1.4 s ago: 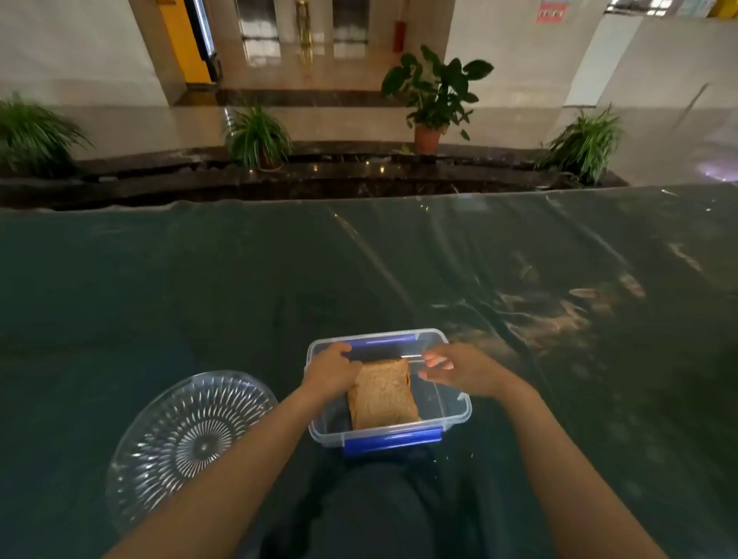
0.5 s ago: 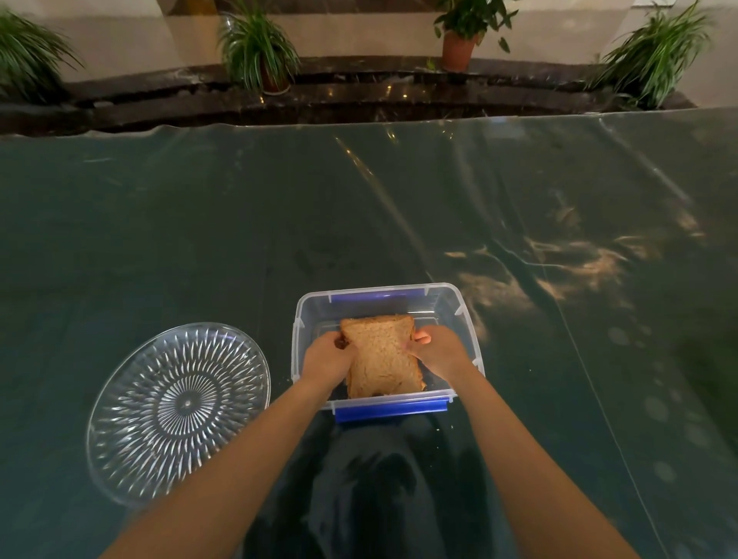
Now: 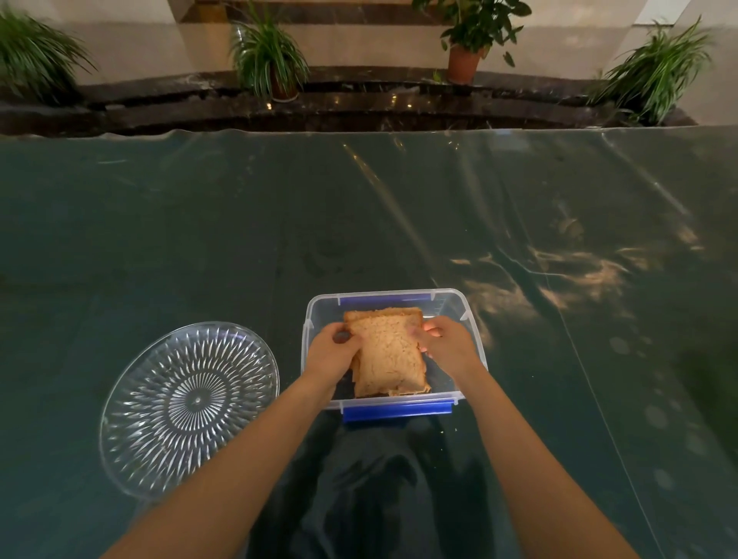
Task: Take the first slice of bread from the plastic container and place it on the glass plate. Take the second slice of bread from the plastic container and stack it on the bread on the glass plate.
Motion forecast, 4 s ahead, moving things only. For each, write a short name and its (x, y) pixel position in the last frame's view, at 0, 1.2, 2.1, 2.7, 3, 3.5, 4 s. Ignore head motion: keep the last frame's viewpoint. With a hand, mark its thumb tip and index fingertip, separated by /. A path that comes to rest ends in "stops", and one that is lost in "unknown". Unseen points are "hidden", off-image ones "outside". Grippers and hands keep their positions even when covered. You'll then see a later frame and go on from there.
slice of brown bread: (387, 352) (158, 379) (181, 377) stops
left hand: (359, 329)/(353, 324) (133, 357)/(138, 352) (169, 355)/(159, 370) (162, 328)/(165, 325) (228, 306)/(235, 316) (350, 327)/(345, 338) (361, 342)/(362, 345)
right hand: (408, 321)/(416, 326) (198, 343)/(207, 350) (225, 339)/(223, 366) (219, 327)/(242, 311) (274, 307)/(290, 299) (408, 331)/(414, 329) (416, 333)/(418, 335)

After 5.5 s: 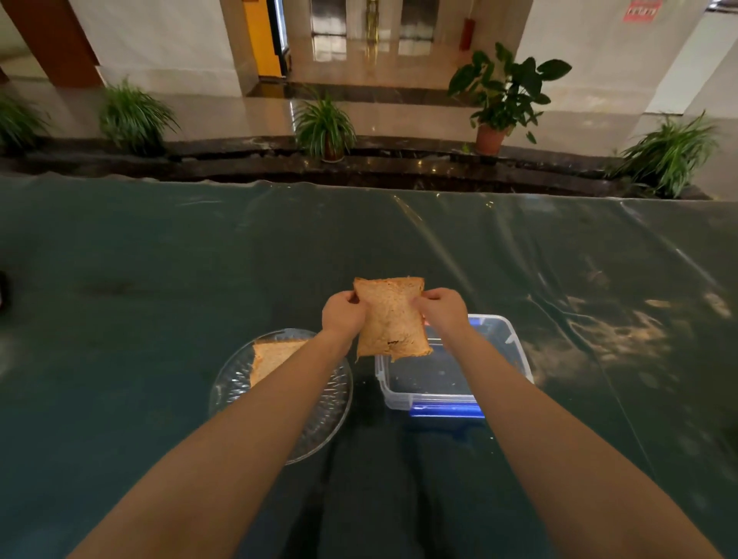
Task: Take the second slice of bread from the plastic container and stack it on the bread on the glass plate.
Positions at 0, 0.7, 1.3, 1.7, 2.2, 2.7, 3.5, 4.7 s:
slice of brown bread: (391, 317) (275, 363) (276, 375) (278, 376) (278, 378) (277, 379) (277, 383) (277, 388)
left hand: (366, 299)/(371, 301) (249, 346)/(258, 345) (252, 360)/(259, 358) (257, 360)/(263, 370) (258, 364)/(261, 366) (258, 363)/(263, 364) (258, 366)/(259, 365) (254, 371)/(251, 366)
right hand: (412, 301)/(413, 309) (296, 348)/(302, 359) (299, 361)/(295, 377) (293, 361)/(301, 370) (292, 365)/(303, 366) (291, 365)/(301, 367) (290, 368)/(303, 366) (295, 372)/(302, 374)

